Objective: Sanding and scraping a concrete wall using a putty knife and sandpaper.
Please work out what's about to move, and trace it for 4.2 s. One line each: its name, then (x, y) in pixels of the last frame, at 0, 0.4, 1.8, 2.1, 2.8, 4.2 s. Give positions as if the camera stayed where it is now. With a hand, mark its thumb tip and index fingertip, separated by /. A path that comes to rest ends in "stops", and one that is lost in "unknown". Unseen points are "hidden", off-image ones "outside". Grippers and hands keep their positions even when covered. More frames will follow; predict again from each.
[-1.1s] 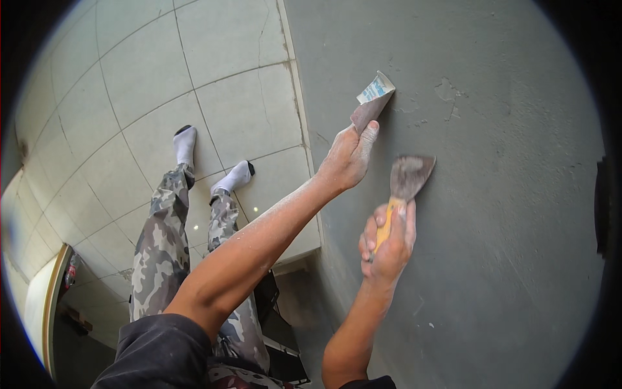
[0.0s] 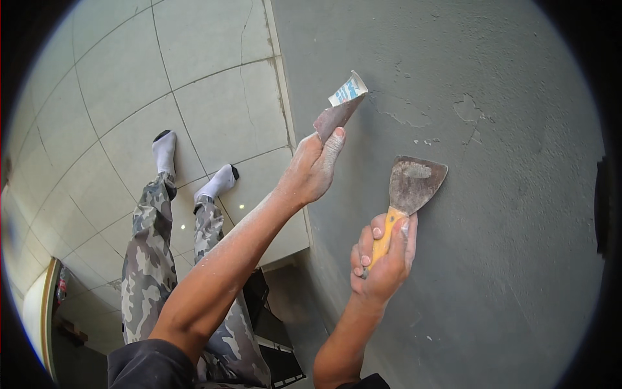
putty knife with yellow handle: (401, 207) (404, 189) (399, 193) (401, 187) (405, 186) (375, 131)
folded sandpaper sheet: (341, 105) (308, 100) (287, 100) (285, 103) (289, 110) (260, 96)
left hand: (338, 127)/(333, 142) (308, 120)/(306, 137) (284, 118)/(285, 134) (283, 123)/(283, 131) (287, 127)/(285, 128) (261, 111)/(263, 115)
right hand: (408, 218)/(395, 205) (408, 196)/(396, 181) (404, 203)/(390, 186) (406, 199)/(391, 185) (408, 189)/(395, 183) (383, 138)/(370, 130)

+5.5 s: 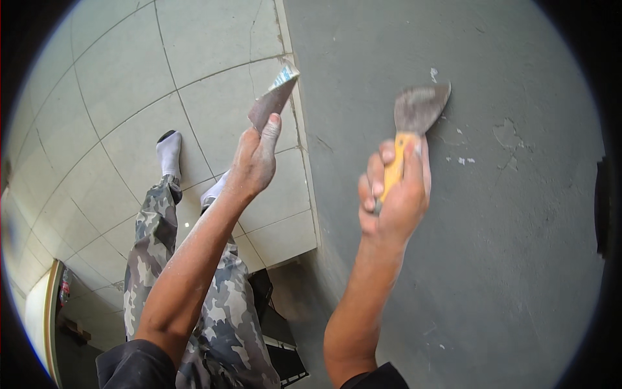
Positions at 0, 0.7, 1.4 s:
putty knife with yellow handle: (409, 133) (401, 216) (414, 158)
folded sandpaper sheet: (274, 97) (292, 93) (306, 69)
left hand: (271, 113)/(273, 124) (290, 113)/(289, 131) (307, 89)/(307, 83)
right hand: (416, 137)/(400, 132) (401, 226)/(391, 217) (421, 183)/(403, 173)

